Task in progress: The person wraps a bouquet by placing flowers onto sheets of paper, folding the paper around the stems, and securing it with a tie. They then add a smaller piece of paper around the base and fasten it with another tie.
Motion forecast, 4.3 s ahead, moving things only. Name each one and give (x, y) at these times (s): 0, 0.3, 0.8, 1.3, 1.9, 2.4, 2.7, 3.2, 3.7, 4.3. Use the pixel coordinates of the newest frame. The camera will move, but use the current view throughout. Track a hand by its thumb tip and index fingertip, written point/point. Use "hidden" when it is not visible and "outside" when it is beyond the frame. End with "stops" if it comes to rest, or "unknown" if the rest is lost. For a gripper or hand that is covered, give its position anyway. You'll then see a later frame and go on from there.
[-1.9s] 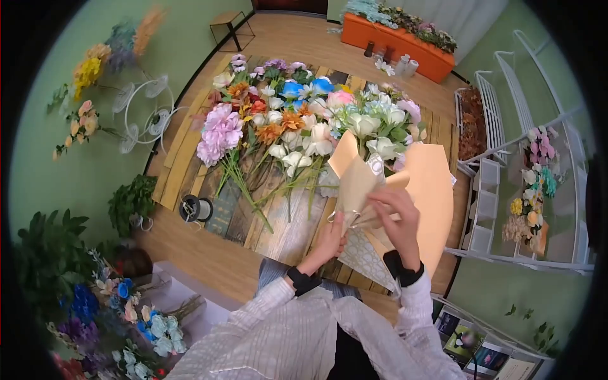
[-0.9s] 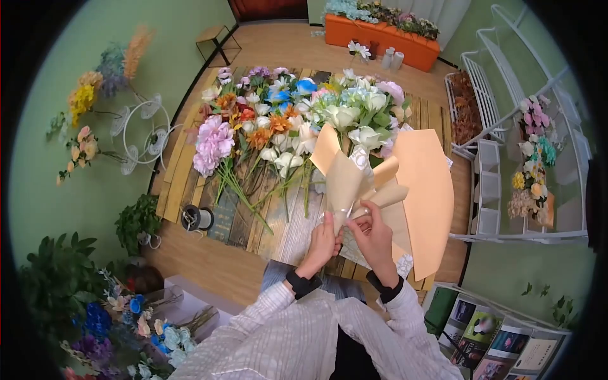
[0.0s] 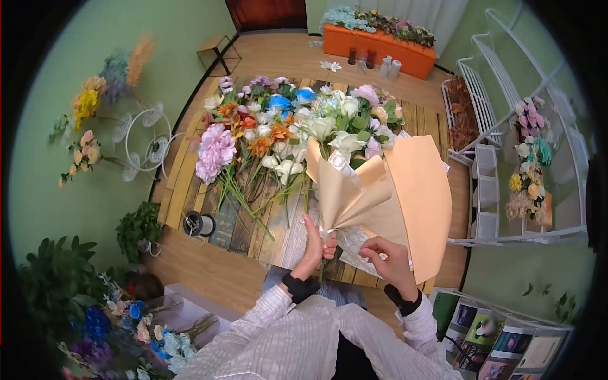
paper-wrapped flower bouquet: (342, 161) (337, 162) (342, 160) (393, 186) (389, 208) (389, 212) (387, 214) (383, 215) (371, 212) (371, 216)
silver twist tie: (330, 231) (330, 236) (330, 238) (338, 226) (355, 246) (354, 244) (354, 242) (366, 258) (367, 261) (358, 261)
left hand: (302, 213)/(331, 236) (306, 217)/(330, 238) (325, 227)/(336, 245) (349, 235)/(354, 251) (358, 245)/(361, 256) (371, 259)/(367, 256) (364, 254)/(365, 261) (359, 253)/(366, 260) (358, 251)/(369, 256) (354, 256)/(361, 262)
right hand: (365, 251)/(365, 249) (377, 250)/(378, 248) (367, 228)/(366, 226) (335, 221)/(329, 216) (369, 261)/(370, 258) (348, 232)/(352, 234) (359, 242)/(360, 239) (370, 264)/(370, 263) (383, 260)/(377, 268) (366, 254)/(364, 258)

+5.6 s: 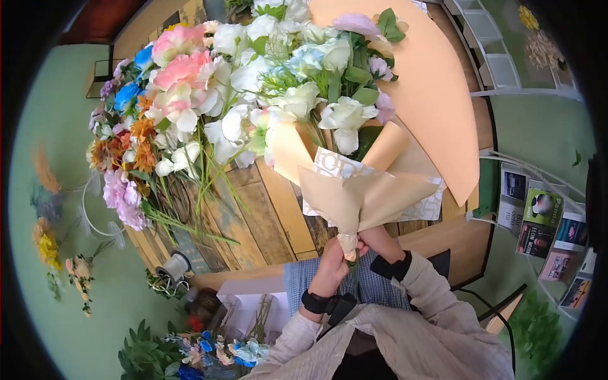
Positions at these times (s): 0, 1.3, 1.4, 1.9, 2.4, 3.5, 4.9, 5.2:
paper-wrapped flower bouquet: (337, 147) (329, 151) (328, 152) (327, 151) (327, 152) (333, 152) (334, 140) (331, 136)
silver twist tie: (348, 234) (341, 237) (341, 238) (341, 237) (345, 238) (341, 233) (317, 226) (309, 223)
left hand: (348, 236)/(356, 231) (339, 231)/(347, 232) (338, 231)/(347, 232) (339, 233)/(347, 233) (342, 231)/(350, 231) (317, 229)/(324, 230) (317, 230)/(316, 228) (312, 228)/(311, 228)
right hand: (348, 219)/(349, 227) (357, 227)/(356, 221) (358, 227)/(359, 219) (358, 228)/(359, 227) (357, 233)/(358, 222) (368, 227)/(364, 229) (324, 236)/(326, 229) (316, 237)/(316, 227)

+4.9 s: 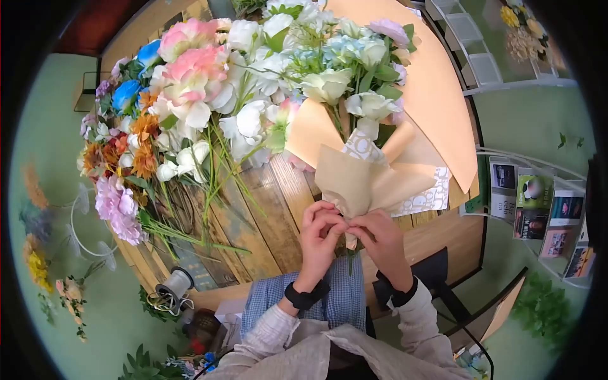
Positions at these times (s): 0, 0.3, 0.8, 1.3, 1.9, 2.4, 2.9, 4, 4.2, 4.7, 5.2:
paper-wrapped flower bouquet: (356, 133) (353, 129) (355, 141) (351, 143) (351, 144) (352, 144) (352, 145) (349, 143) stops
left hand: (344, 224)/(343, 222) (339, 222)/(337, 223) (333, 221)/(334, 216) (335, 218)/(335, 212) (333, 222)/(330, 218) (335, 218)/(337, 216) (336, 222)/(335, 218) (337, 225)/(341, 222) (340, 226)/(342, 221) (336, 225)/(335, 217) (336, 229)/(346, 212)
right hand: (354, 229)/(356, 221) (345, 231)/(346, 220) (347, 227)/(345, 218) (348, 229)/(341, 221) (342, 230)/(339, 224) (341, 225)/(343, 222) (344, 226)/(346, 221) (346, 229)/(347, 223) stops

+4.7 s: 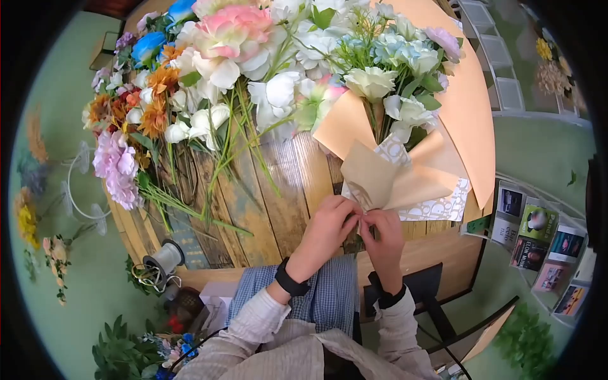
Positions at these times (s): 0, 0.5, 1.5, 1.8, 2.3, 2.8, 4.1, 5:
left hand: (354, 218)/(355, 209) (356, 222)/(370, 206) (358, 224)/(358, 217) (356, 215)/(362, 216) (358, 217)/(363, 214) (356, 219)/(359, 215) (359, 218)/(363, 213) (358, 218)/(359, 218)

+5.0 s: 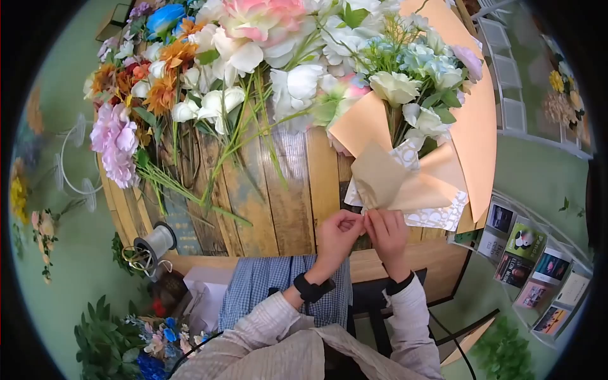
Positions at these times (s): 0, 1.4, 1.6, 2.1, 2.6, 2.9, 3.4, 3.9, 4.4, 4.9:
paper-wrapped flower bouquet: (395, 139) (399, 139) (398, 138) (399, 140) (407, 138) stops
left hand: (362, 219)/(362, 218) (363, 207)/(368, 201) (364, 207)/(368, 201) (369, 209)/(372, 201) (364, 207)/(366, 205) (361, 203)/(361, 201) (363, 206)/(365, 198) (366, 205)/(366, 207) (363, 202)/(363, 202) (362, 212)/(362, 202)
right hand: (371, 219)/(374, 210) (370, 222)/(373, 217) (373, 220)/(376, 216) (378, 218)/(380, 216) (384, 218)/(385, 218) (385, 213)/(386, 214) (380, 217)/(386, 213) (387, 218)/(387, 216) (386, 219)/(385, 217) (389, 221)/(392, 215)

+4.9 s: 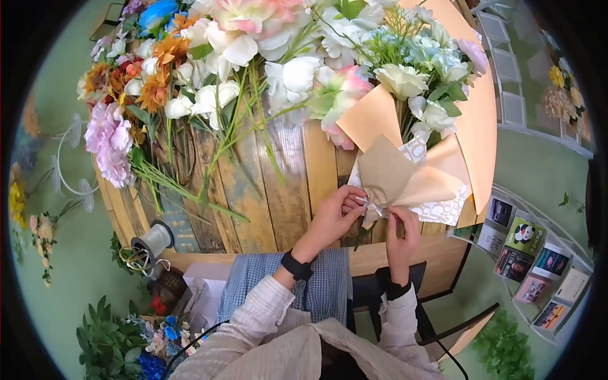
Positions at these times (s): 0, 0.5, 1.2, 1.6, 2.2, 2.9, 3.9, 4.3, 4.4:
right hand: (389, 216)/(392, 209) (381, 220)/(380, 209) (369, 213)/(370, 206) (368, 214)/(369, 204) (369, 221)/(368, 210) (371, 218)/(371, 208) (374, 211)/(379, 204) stops

